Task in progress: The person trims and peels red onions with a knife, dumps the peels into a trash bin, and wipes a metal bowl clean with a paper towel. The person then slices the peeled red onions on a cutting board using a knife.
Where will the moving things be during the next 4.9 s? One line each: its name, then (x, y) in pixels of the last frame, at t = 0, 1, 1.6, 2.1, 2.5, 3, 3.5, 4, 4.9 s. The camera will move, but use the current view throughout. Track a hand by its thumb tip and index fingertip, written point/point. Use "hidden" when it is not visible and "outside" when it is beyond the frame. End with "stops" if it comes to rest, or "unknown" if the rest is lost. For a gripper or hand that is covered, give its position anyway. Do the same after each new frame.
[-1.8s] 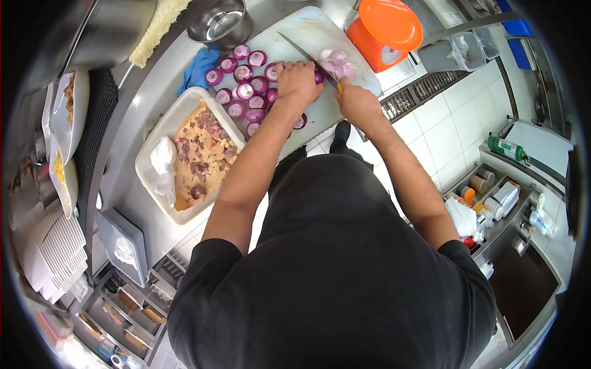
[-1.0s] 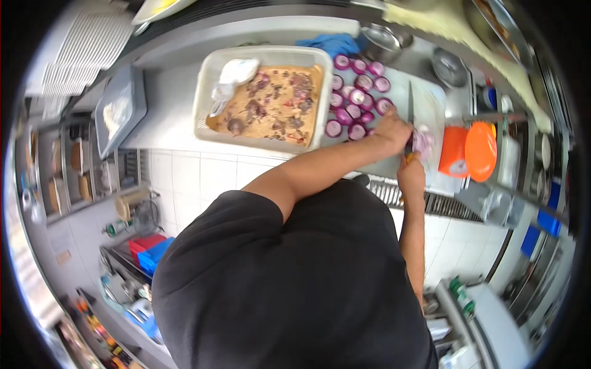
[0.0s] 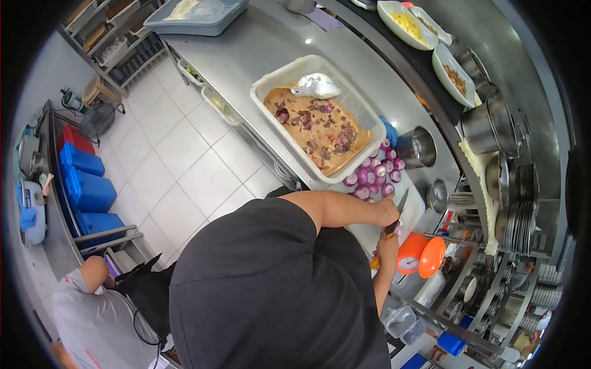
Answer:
yellow-handled knife: (397, 216) (391, 230) (392, 223) (394, 218) (395, 213) (395, 218) (395, 218) (397, 218) (400, 217)
left hand: (383, 223)/(384, 220) (356, 222)/(358, 214) (279, 239)/(279, 230) (292, 245)/(291, 237) (328, 242)/(329, 230) (380, 231)/(390, 220) (380, 221)/(384, 218) (387, 220)/(387, 220) (386, 221)/(391, 217)
right hand: (383, 233)/(387, 237) (377, 229)/(378, 236) (378, 228)/(381, 233) (384, 232)/(386, 233) (382, 229)/(386, 232) (378, 233)/(381, 237) (378, 233)/(381, 239) (377, 232)/(375, 235) (383, 234)/(386, 239)

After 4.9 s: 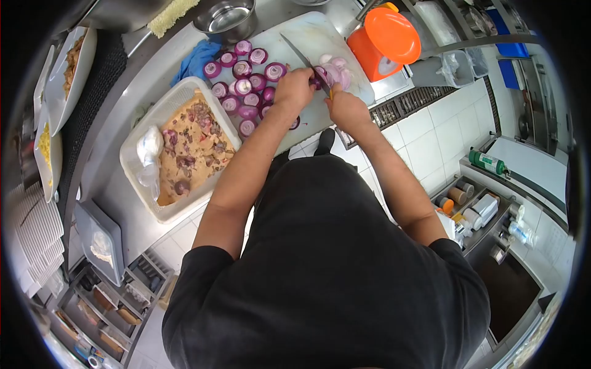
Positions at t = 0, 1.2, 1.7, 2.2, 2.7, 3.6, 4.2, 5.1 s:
yellow-handled knife: (312, 67) (318, 76) (320, 94) (333, 80) (325, 74) (324, 74) (322, 72) (321, 67)
left hand: (313, 86)/(310, 76) (309, 75)/(306, 70) (327, 80)/(317, 66) (321, 88)/(319, 72) (318, 89)/(314, 76) (316, 91)/(313, 79) (317, 91)/(313, 79) (317, 86)/(313, 77)
right hand: (328, 101)/(337, 96) (332, 108)/(343, 101) (335, 120)/(343, 114) (344, 110)/(353, 106) (338, 105)/(349, 100) (331, 102)/(339, 98) (329, 103)/(337, 98) (334, 102)/(341, 96)

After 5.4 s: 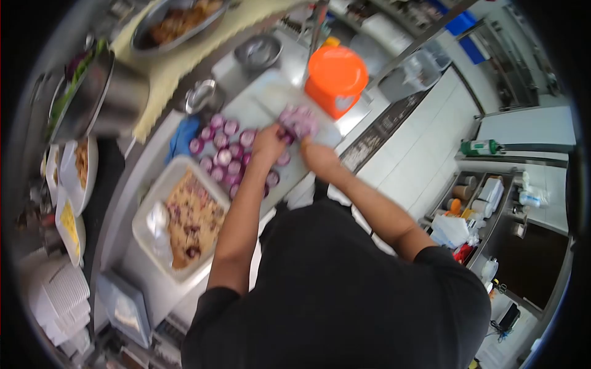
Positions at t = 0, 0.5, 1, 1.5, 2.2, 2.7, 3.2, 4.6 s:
yellow-handled knife: (282, 123) (282, 125) (279, 125) (279, 127) (278, 126) (278, 127) (285, 136) (278, 132)
peeled red onion: (248, 138) (248, 138) (248, 138) (248, 138) (248, 138) (248, 138) (250, 136) (283, 140)
left hand: (286, 140)/(281, 134) (284, 141)/(281, 134) (285, 142)/(280, 136) (285, 141)/(280, 136) (284, 142)/(280, 137) (286, 142)/(282, 136) (251, 145)/(250, 129) (284, 149)/(274, 136)
right hand: (303, 152)/(309, 146) (299, 152)/(307, 143) (298, 154)/(306, 148) (297, 153)/(305, 146) (297, 154)/(304, 147) (296, 153)/(304, 145) (300, 162)/(309, 156) (299, 164)/(307, 159)

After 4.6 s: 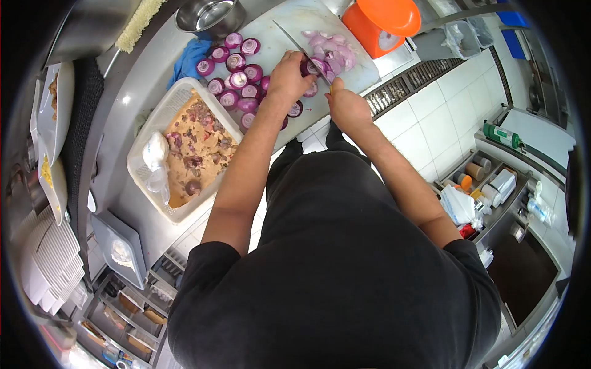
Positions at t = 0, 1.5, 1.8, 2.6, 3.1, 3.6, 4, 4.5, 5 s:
peeled red onion: (312, 67) (311, 68) (311, 68) (308, 69) (309, 69) (312, 69) (304, 67) (294, 63) (305, 68)
left hand: (313, 77)/(302, 61) (306, 77)/(305, 62) (307, 77)/(306, 62) (305, 76)/(302, 62) (306, 76)/(302, 59) (314, 71)/(303, 60) (310, 65)/(306, 57) (302, 72)/(290, 59) (305, 70)/(300, 58)
right hand: (329, 97)/(339, 93) (325, 91)/(334, 86) (325, 92)/(335, 88) (320, 89)/(331, 85) (322, 90)/(333, 84) (320, 90)/(332, 85) (329, 88)/(343, 83) (327, 86)/(340, 81) (325, 89)/(338, 83)

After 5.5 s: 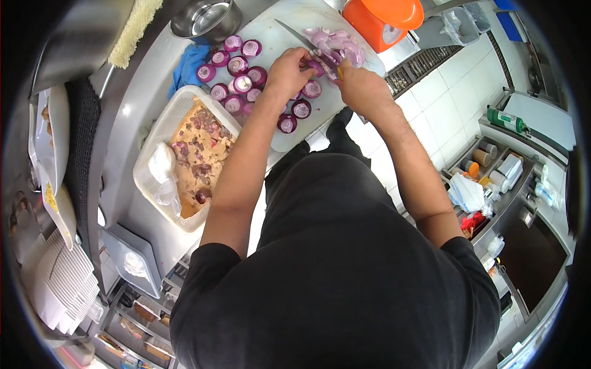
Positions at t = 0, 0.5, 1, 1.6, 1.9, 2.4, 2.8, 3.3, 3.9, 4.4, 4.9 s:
yellow-handled knife: (316, 52) (310, 53) (307, 52) (307, 54) (310, 54) (303, 53) (315, 55) (319, 81) (330, 63) (318, 57) (311, 52)
cut red onion half: hidden hidden hidden hidden hidden hidden hidden (328, 53) (316, 36) (312, 68) (311, 68)
left hand: (316, 72)/(307, 61) (316, 73)/(306, 60) (315, 71)/(306, 60) (314, 71)/(305, 60) (312, 69)/(306, 60) (311, 70)/(305, 62) (312, 78)/(306, 64) (338, 64)/(325, 48) (333, 49)/(311, 29) (318, 76)/(308, 60) (317, 78)/(307, 62)
right hand: (337, 81)/(346, 74) (330, 84)/(342, 76) (328, 89)/(338, 82) (327, 91)/(338, 85) (331, 85)/(342, 78) (323, 88)/(334, 81) (335, 92)/(347, 83) (333, 103)/(341, 95) (345, 93)/(353, 86) (340, 91)/(349, 85) (333, 88)/(342, 81)

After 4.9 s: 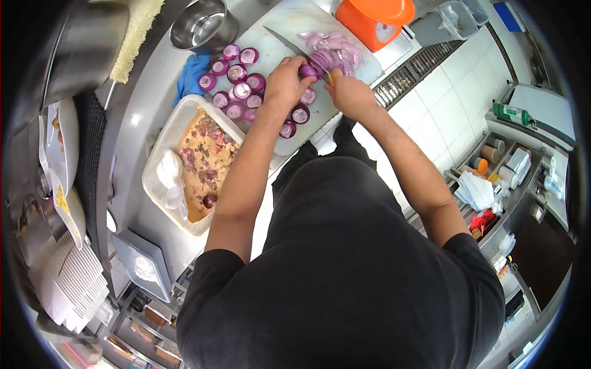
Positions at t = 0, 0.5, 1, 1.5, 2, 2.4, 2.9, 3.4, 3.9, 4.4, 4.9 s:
yellow-handled knife: (305, 56) (302, 54) (302, 55) (303, 56) (303, 64) (314, 76) (306, 60) (302, 60) stops
cut red onion half: (307, 72) (307, 71) (307, 71) (308, 73) (275, 61) (287, 67) (304, 70) stops
left hand: (313, 81)/(303, 66) (311, 80)/(302, 64) (311, 79)/(301, 65) (312, 81)/(306, 65) (283, 60)/(272, 58) (292, 64)/(281, 61) (310, 77)/(302, 65) (307, 78)/(300, 65) stops
right hand: (329, 90)/(338, 83) (325, 86)/(335, 80) (326, 85)/(336, 80) (324, 88)/(334, 81) (326, 93)/(338, 85) (336, 106)/(346, 100) (329, 92)/(339, 85) (326, 95)/(335, 89) stops

